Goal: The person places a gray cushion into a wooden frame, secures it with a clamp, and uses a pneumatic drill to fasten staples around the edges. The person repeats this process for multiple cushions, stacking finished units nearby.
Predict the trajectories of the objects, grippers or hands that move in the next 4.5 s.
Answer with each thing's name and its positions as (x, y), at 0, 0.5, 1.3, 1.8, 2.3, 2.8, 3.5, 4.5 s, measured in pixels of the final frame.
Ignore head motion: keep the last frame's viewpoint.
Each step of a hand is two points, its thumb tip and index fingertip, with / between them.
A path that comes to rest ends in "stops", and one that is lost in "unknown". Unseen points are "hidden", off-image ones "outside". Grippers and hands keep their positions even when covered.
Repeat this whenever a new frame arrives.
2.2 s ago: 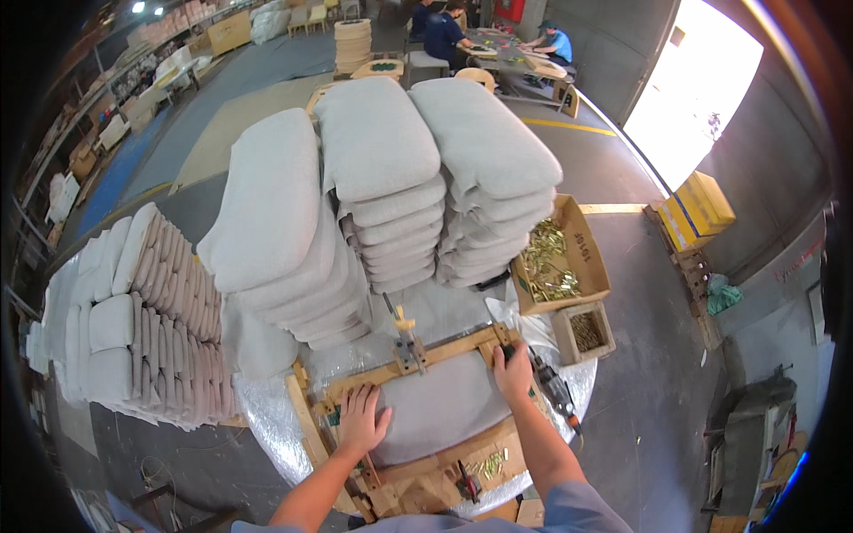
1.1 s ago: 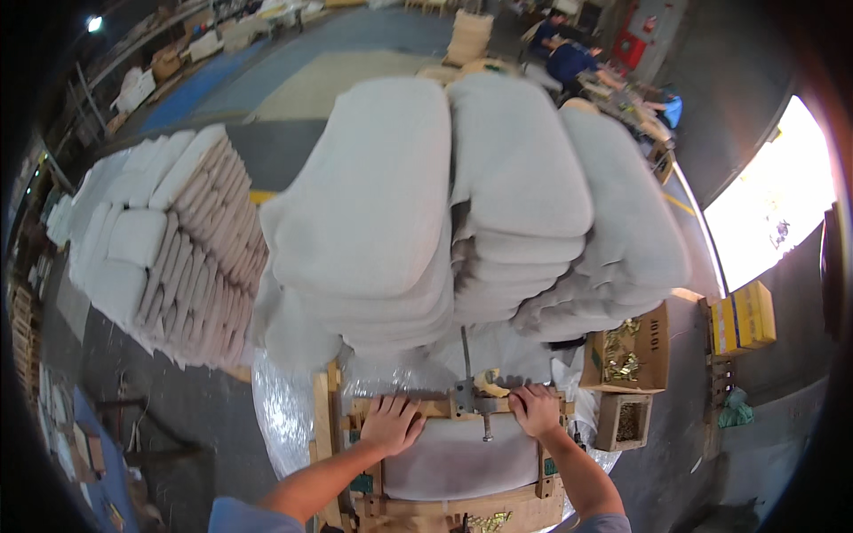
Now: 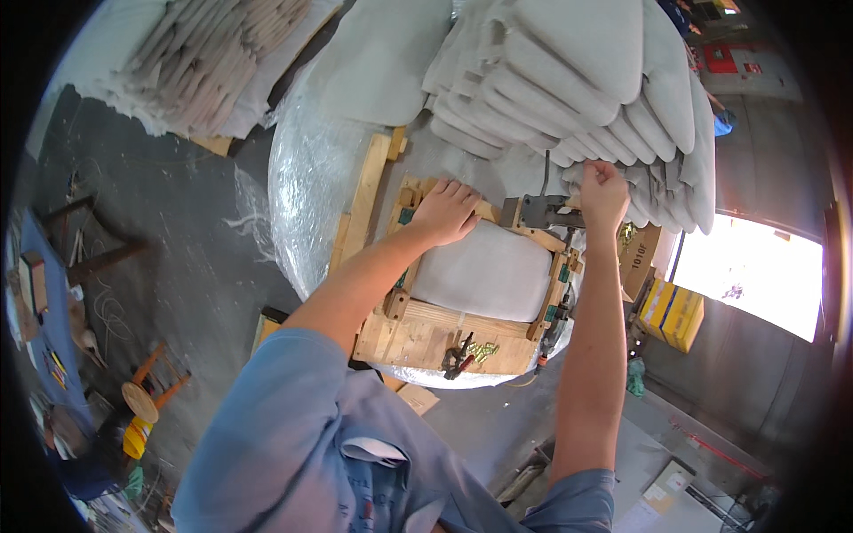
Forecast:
wooden bar with drilled holes: (359, 213) (359, 213) (414, 233) (457, 246) (419, 203) (442, 258) (445, 251) (489, 236)
metal toggle clamp with yellow handle: (553, 211) (551, 209) (554, 213) (573, 212) (551, 210) stops
left hand: (476, 215)/(479, 197) (364, 254)/(331, 215) (377, 285)/(368, 242) (419, 278)/(422, 236) (422, 241)/(398, 192) (376, 259)/(413, 229) (457, 255)/(487, 249) (491, 243)/(507, 229)

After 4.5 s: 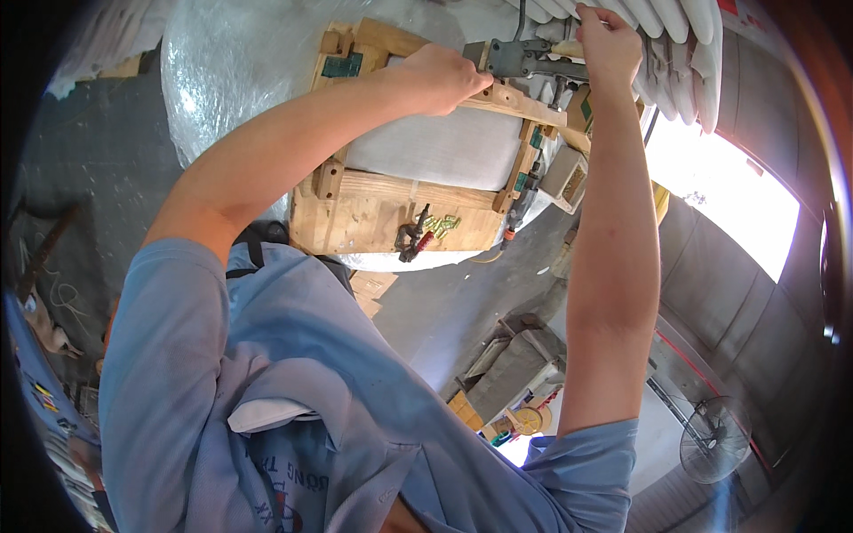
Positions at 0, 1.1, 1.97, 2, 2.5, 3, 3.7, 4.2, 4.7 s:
wooden bar with drilled holes: (446, 88) (443, 83) (442, 91) (443, 91) (435, 101) (435, 101) (435, 101) (435, 101) (453, 84)
metal toggle clamp with yellow handle: (533, 59) (534, 62) (535, 63) (537, 64) (540, 61) (537, 77) (514, 79) (493, 58) (493, 51)
left hand: (449, 95)/(470, 80) (415, 87)/(435, 47) (349, 81)/(348, 58) (348, 82)/(351, 56) (291, 76)/(292, 54) (289, 83)/(296, 58) (278, 92)/(282, 67) (334, 141)/(324, 141) (519, 137)/(524, 115)
right hand: (587, 10)/(588, 16) (590, 11)/(592, 16) (589, 13)/(589, 22) (589, 13)/(589, 23) outside outside/(553, 3) outside outside outside

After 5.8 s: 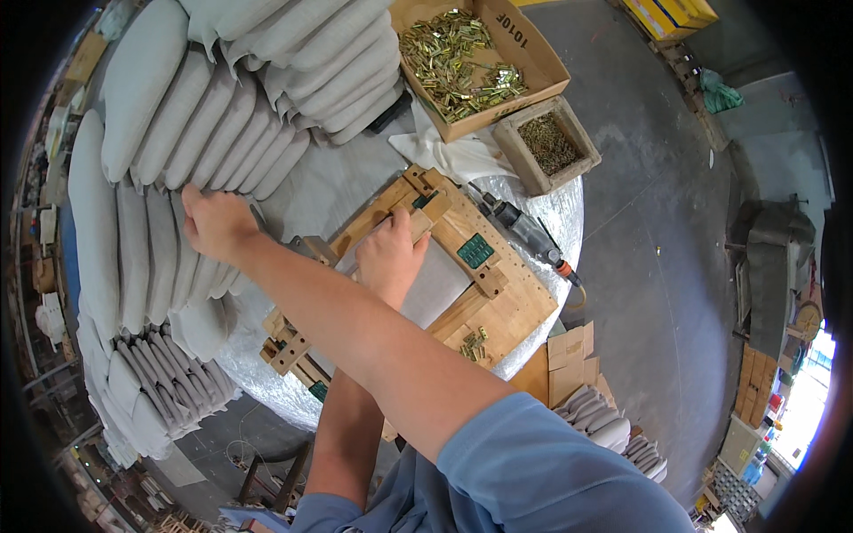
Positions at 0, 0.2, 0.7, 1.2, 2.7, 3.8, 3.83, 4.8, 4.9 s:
wooden bar with drilled holes: (350, 266) (350, 271) (358, 279) (357, 285) (337, 292) stops
metal toggle clamp with yellow handle: (299, 248) (298, 248) (303, 245) hidden (342, 186) (323, 235) (321, 235) (291, 251) (288, 254)
left hand: (425, 235)/(401, 226) (421, 236)/(398, 224) (426, 235)/(405, 221) (429, 232)/(410, 217) (302, 398)/(294, 399) (315, 339)/(295, 333) (315, 333)/(296, 326) unknown
right hand: (195, 223)/(196, 206) (210, 221)/(216, 204) (216, 219)/(235, 210) (228, 219)/(243, 216) (270, 158)/(276, 160) (248, 204)/(264, 193) (249, 203)/(265, 193) (210, 208)/(236, 197) (206, 212)/(231, 199)

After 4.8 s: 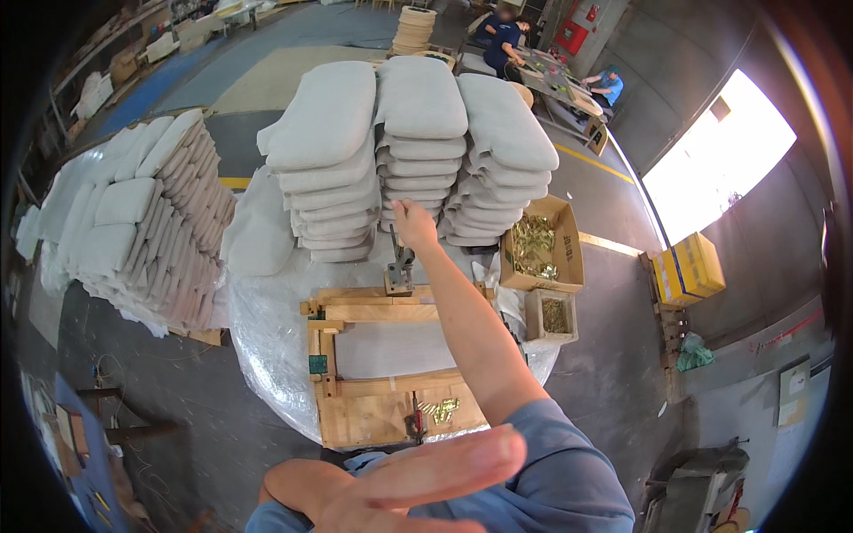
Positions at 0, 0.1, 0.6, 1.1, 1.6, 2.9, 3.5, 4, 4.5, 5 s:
wooden bar with drilled holes: (397, 313) (397, 313) (397, 313) (397, 313) (417, 312) (405, 311) (385, 310) (395, 308) stops
left hand: outside outside outside (381, 333)/(380, 330) (391, 320)/(388, 298) (391, 325)/(391, 306) (405, 321)/(404, 305) (406, 314)/(407, 301) (404, 317)/(402, 300) (396, 315)/(385, 291)
right hand: (393, 200)/(399, 211) (391, 200)/(398, 209) (392, 199)/(396, 207) (385, 200)/(387, 206) (382, 201)/(382, 208) (383, 206)/(380, 214) (398, 201)/(404, 206) (399, 206)/(406, 212) (393, 228)/(396, 235) (410, 235)/(418, 241)

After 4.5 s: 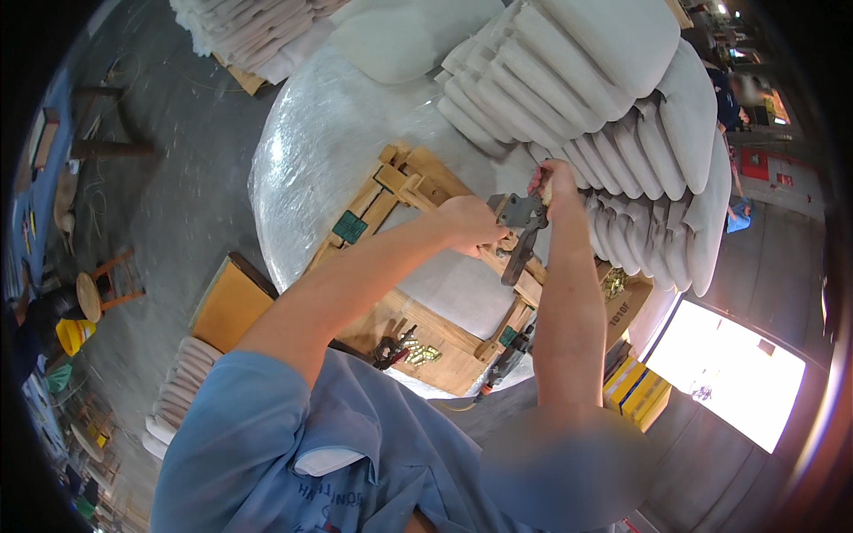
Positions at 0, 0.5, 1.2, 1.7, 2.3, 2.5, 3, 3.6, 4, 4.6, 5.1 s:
small brass bracket: hidden hidden hidden hidden hidden hidden (431, 338) (429, 333) (438, 354) (430, 352) (488, 330)
small brass bracket: hidden hidden hidden hidden hidden hidden hidden hidden (431, 352) (421, 349) (409, 332)
left hand: (476, 252)/(490, 235) (476, 249)/(490, 218) (377, 179)/(359, 186) (393, 165)/(369, 163) (334, 235)/(335, 215) (336, 240)/(342, 219) (331, 236)/(339, 217) (349, 318)/(337, 296) (433, 366)/(434, 348) (433, 358)/(427, 350) (417, 339)/(420, 339)
right hand: (544, 161)/(539, 170) (553, 187)/(547, 193) (538, 315)/(541, 314) (539, 301)/(545, 299) (387, 370)/(407, 370) (415, 360)/(437, 364) (425, 343)/(435, 340) (422, 334)/(422, 331) (442, 354)/(440, 347) (435, 351)/(437, 347) (501, 317)/(502, 320)

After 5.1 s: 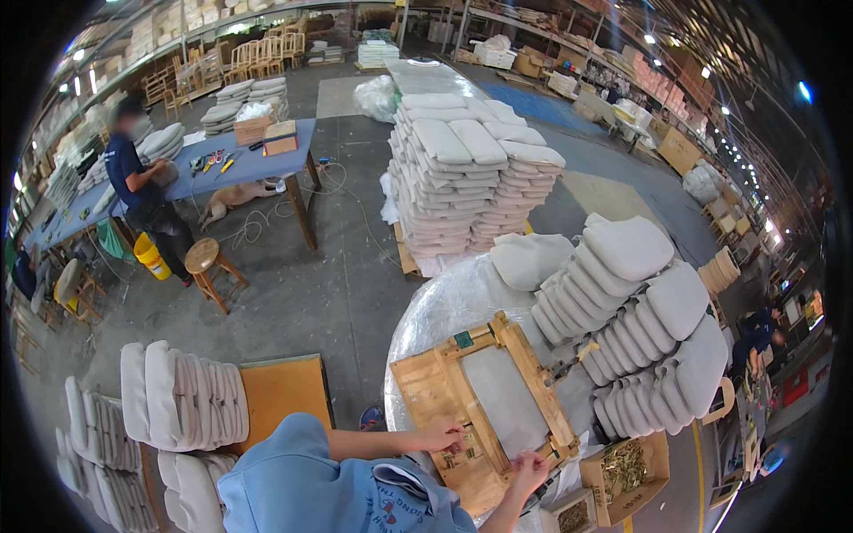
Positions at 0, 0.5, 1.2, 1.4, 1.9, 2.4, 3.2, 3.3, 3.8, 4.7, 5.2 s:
small brass bracket: (517, 462) (544, 447) (541, 445) (542, 445) (544, 443) (542, 444) (546, 446) stops
small brass bracket: (461, 430) (480, 389) (488, 343) (487, 344) (487, 344) (489, 343) hidden hidden hidden hidden hidden
left hand: (465, 436)/(464, 442) (482, 390)/(471, 397) (487, 346)/(483, 343) (483, 346)/(481, 341) (486, 350)/(481, 346) (485, 348)/(482, 345) (470, 364)/(465, 341) stops
right hand: (531, 452)/(531, 455) (538, 444)/(541, 449) (537, 444)/(538, 452) (537, 443)/(538, 451) (538, 442)/(539, 450) (536, 445)/(540, 449) (539, 449)/(547, 450) (539, 450)/(547, 449) (541, 447)/(547, 444) (546, 446)/(547, 450) (549, 447)/(549, 450)

